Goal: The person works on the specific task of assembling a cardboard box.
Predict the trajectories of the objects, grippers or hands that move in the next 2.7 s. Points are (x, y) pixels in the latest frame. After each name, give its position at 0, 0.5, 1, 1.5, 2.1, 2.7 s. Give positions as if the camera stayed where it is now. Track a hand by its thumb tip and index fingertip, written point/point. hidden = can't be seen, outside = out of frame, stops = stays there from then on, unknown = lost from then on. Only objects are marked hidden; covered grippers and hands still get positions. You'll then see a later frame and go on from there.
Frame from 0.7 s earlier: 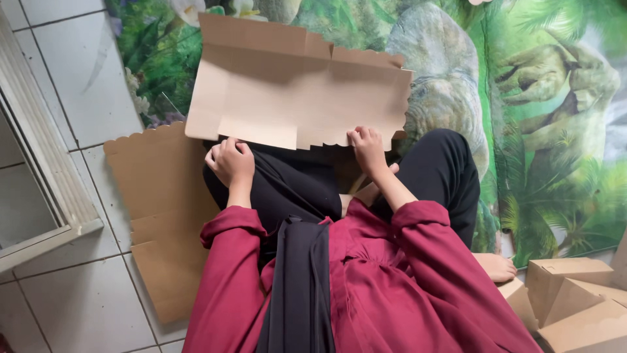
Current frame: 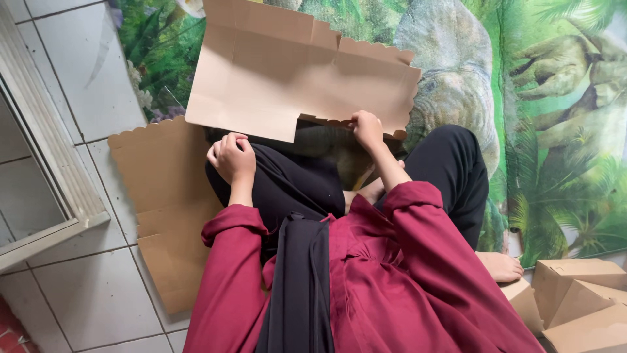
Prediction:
flat brown cardboard box blank: (299, 76) (302, 69) (309, 67) (308, 73) stops
left hand: (238, 142)/(243, 142) (262, 140)/(268, 136) (336, 133)/(345, 116) (334, 137)/(343, 114) (302, 130)/(303, 106) (255, 133)/(262, 110)
right hand: (349, 124)/(352, 122) (349, 121)/(358, 116) (350, 121)/(360, 115) (363, 146)/(355, 124) (398, 159)/(374, 126) (383, 161)/(369, 130)

